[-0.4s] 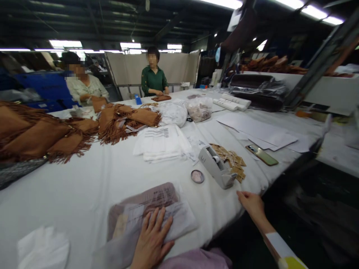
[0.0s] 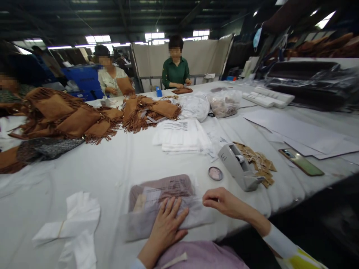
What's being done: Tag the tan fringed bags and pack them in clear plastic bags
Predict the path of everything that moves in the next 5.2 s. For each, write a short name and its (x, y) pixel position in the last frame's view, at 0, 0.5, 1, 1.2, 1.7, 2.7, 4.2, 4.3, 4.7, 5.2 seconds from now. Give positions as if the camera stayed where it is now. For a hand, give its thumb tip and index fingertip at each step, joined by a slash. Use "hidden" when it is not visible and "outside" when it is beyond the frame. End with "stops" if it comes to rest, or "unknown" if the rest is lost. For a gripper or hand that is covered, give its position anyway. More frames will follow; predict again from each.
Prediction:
piece of clear tape: (201, 200) (179, 196) hidden hidden hidden hidden hidden hidden hidden hidden
piece of clear tape: hidden hidden hidden hidden hidden hidden hidden (228, 187) (135, 212) (134, 212)
left hand: (184, 231)/(188, 209) (184, 231)/(187, 208) (185, 231)/(187, 208) (183, 229)/(184, 208) (123, 211)/(117, 204) unknown
right hand: (204, 201)/(204, 207) (179, 196)/(186, 198) (180, 183)/(184, 182) (171, 199)/(169, 199) (162, 209)/(154, 203) (267, 169)/(263, 172) unknown

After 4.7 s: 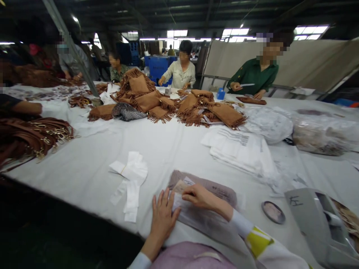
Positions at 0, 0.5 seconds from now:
piece of clear tape: (181, 197) (173, 194)
right hand: (184, 198)/(186, 204) (178, 196)/(178, 196)

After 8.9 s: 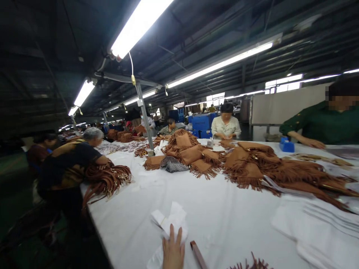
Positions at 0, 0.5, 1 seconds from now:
left hand: (180, 244)/(180, 228) outside/(213, 268) outside

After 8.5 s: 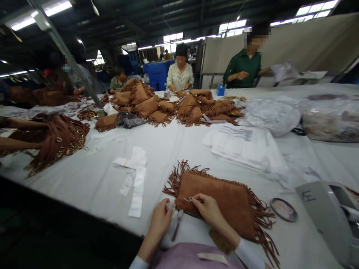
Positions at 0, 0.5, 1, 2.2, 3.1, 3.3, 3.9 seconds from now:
brown paper hang tag with string: (220, 241) (220, 239) (219, 237) (205, 227) stops
left hand: (170, 207)/(170, 199) (179, 201)/(175, 204) (177, 203)/(174, 203) (173, 194)/(174, 199) (176, 203)/(178, 200) (177, 201)/(179, 201) (174, 193)/(174, 203)
right hand: (193, 198)/(192, 203) (192, 202)/(191, 203) (196, 196)/(194, 192) (178, 195)/(178, 200) stops

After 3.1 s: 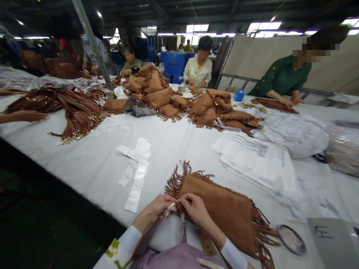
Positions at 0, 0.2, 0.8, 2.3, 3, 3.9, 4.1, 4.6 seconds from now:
tan fringed bag with wrist strap: (220, 211) (219, 211) (220, 212) (218, 209) (222, 209) (221, 202) (220, 200) (220, 208)
brown paper hang tag with string: (206, 243) (207, 242) (206, 241) (189, 208) hidden hidden (170, 188) (165, 193)
left hand: (176, 208)/(179, 205) (178, 207)/(179, 206) (177, 198)/(175, 207) (172, 184)/(173, 187) (181, 171)/(183, 174) unknown
right hand: (182, 199)/(181, 204) (181, 200)/(179, 205) (181, 198)/(181, 204) (181, 193)/(177, 195) (177, 181)/(177, 187) unknown

